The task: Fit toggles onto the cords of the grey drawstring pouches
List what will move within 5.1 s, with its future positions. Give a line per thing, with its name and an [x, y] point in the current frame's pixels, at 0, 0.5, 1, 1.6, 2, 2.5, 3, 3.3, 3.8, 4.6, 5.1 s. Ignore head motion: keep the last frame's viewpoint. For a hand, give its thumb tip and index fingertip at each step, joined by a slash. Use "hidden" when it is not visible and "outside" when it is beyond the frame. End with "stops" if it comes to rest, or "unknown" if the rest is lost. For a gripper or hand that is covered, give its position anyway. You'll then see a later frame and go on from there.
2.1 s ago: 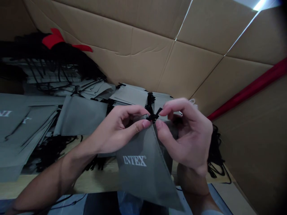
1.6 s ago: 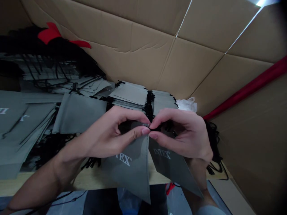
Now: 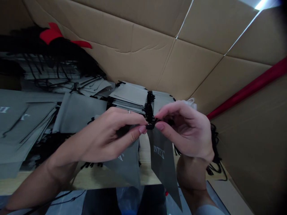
grey INTEX drawstring pouch: [125, 161] [122, 164] [123, 164] [123, 163] [119, 164] [125, 162] [109, 175] [125, 164] [140, 165] [128, 176] [112, 168]
grey INTEX drawstring pouch: [164, 161] [163, 165] [161, 162] [159, 163] [160, 164] [158, 163] [159, 174] [164, 165] [184, 177] [165, 171] [150, 143]
left hand: [145, 129]/[143, 139] [142, 131]/[138, 143] [143, 130]/[138, 142] [144, 129]/[136, 141] [142, 130]/[136, 143] [143, 132]/[136, 143] [143, 136]/[134, 149] [146, 127]/[147, 131] [140, 122]/[143, 128] [136, 137]/[124, 151] [146, 119]/[141, 129]
right hand: [154, 125]/[156, 119] [156, 125]/[152, 121] [152, 132]/[152, 128] [151, 132]/[150, 127] [155, 130]/[153, 129] [143, 138]/[147, 133] [143, 142]/[151, 134] [146, 132]/[149, 129] [144, 125]/[145, 127] [147, 143]/[152, 133] [165, 122]/[176, 121]

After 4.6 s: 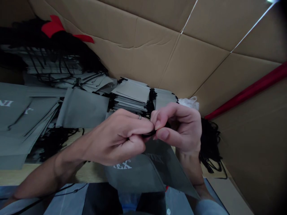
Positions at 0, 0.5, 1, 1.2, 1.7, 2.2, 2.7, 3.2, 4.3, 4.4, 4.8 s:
grey INTEX drawstring pouch: [132, 170] [116, 162] [113, 167] [134, 156] [145, 147] [153, 163] [149, 152] [156, 157] [153, 159] [155, 162] [152, 160]
grey INTEX drawstring pouch: [170, 166] [154, 139] [153, 149] [163, 154] [166, 150] [173, 157] [170, 157] [181, 159] [172, 160] [178, 161] [166, 153]
left hand: [139, 132]/[128, 145] [150, 115]/[145, 125] [148, 116]/[146, 126] [149, 115]/[142, 126] [148, 112]/[151, 115] [143, 118]/[153, 120] [143, 116]/[152, 120] [143, 112]/[149, 118] [143, 117]/[151, 120] [145, 116]/[151, 121] [149, 117]/[155, 113]
right hand: [151, 139]/[156, 128] [170, 118]/[181, 117] [162, 119]/[183, 118] [154, 119]/[158, 117] [157, 115]/[155, 115] [157, 120]/[157, 118] [155, 120]/[154, 118] [153, 118]/[155, 116] [154, 119]/[155, 116] [154, 117]/[157, 115] [156, 113]/[159, 109]

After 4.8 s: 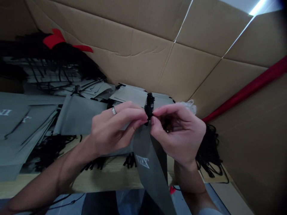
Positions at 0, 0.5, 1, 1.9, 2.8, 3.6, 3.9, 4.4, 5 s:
grey INTEX drawstring pouch: [148, 166] [127, 168] [125, 165] [114, 167] [124, 165] [126, 151] [127, 154] [125, 157] [135, 153]
grey INTEX drawstring pouch: [161, 158] [153, 147] [151, 169] [168, 165] [163, 163] [165, 156] [165, 158] [164, 163] [164, 169]
left hand: [145, 122]/[149, 118] [150, 126]/[139, 137] [135, 135]/[133, 148] [143, 131]/[134, 142] [140, 132]/[133, 145] [139, 128]/[138, 136] [141, 128]/[138, 138] [139, 130]/[131, 145] [137, 122]/[142, 131]
right hand: [151, 118]/[154, 115] [149, 129]/[152, 114] [146, 140]/[149, 137] [152, 127]/[153, 124] [143, 141]/[148, 136] [147, 133]/[151, 130] [147, 129]/[154, 137] [148, 159]/[150, 134] [143, 124]/[151, 133]

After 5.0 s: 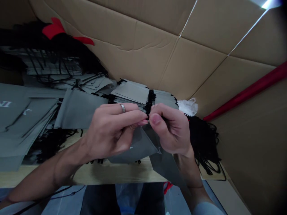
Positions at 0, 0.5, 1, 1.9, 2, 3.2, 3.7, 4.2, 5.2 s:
grey INTEX drawstring pouch: [137, 148] [125, 163] [139, 149] [108, 169] [111, 169] [133, 139] [134, 132] hidden hidden
grey INTEX drawstring pouch: [166, 164] [152, 148] [152, 139] [167, 159] [165, 160] [141, 168] [144, 147] [150, 142] [154, 149]
left hand: [140, 117]/[144, 126] [152, 117]/[149, 117] [143, 118]/[150, 122] [146, 118]/[146, 111] [146, 111]/[145, 113] [148, 119]/[145, 111] [149, 118]/[140, 108] [153, 120]/[149, 119] unknown
right hand: [146, 119]/[153, 129] [180, 121]/[162, 107] [158, 122]/[154, 102] [155, 117]/[154, 112] [156, 118]/[155, 112] [154, 123]/[156, 117] [164, 114]/[161, 108] [148, 123]/[148, 117] [136, 130]/[131, 107]

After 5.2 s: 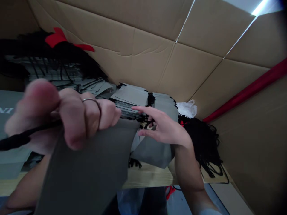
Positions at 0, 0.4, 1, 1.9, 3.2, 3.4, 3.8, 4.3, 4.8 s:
grey INTEX drawstring pouch: hidden [126, 159] [153, 155] [153, 153] [147, 158] [145, 147] [151, 166] [156, 148] [148, 153]
right hand: [137, 133]/[131, 111] [161, 134]/[151, 131] [152, 115]/[154, 119] [156, 123]/[156, 123] [153, 125]/[149, 127] [152, 125]/[149, 127] [150, 127]/[153, 125] [151, 128]/[154, 126] [154, 121]/[158, 118]

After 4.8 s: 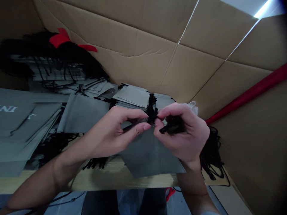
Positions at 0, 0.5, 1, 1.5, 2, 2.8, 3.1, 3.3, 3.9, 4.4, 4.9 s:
grey INTEX drawstring pouch: [150, 154] [140, 154] [124, 170] [121, 161] [141, 152] [140, 150] [137, 151] [138, 158] [118, 182] [129, 181] [128, 178]
grey INTEX drawstring pouch: hidden [158, 145] [153, 147] [149, 158] [159, 142] [161, 141] [163, 148] [163, 149] [165, 174] [157, 157] [154, 163]
left hand: [151, 126]/[152, 129] [144, 127]/[147, 136] [147, 128]/[146, 137] [140, 131]/[145, 142] [147, 128]/[154, 122] [148, 124]/[152, 122] [150, 126]/[148, 126] [151, 128]/[148, 128] [151, 132]/[133, 144] [157, 137]/[139, 143] [155, 131]/[136, 141]
right hand: [157, 122]/[160, 119] [145, 140]/[149, 128] [145, 142]/[152, 132] [150, 141]/[162, 134] [152, 127]/[158, 123] [149, 124]/[156, 123] [145, 130]/[155, 130] [148, 129]/[157, 134] [151, 134]/[158, 143] [143, 147]/[146, 135] [143, 143]/[152, 130]

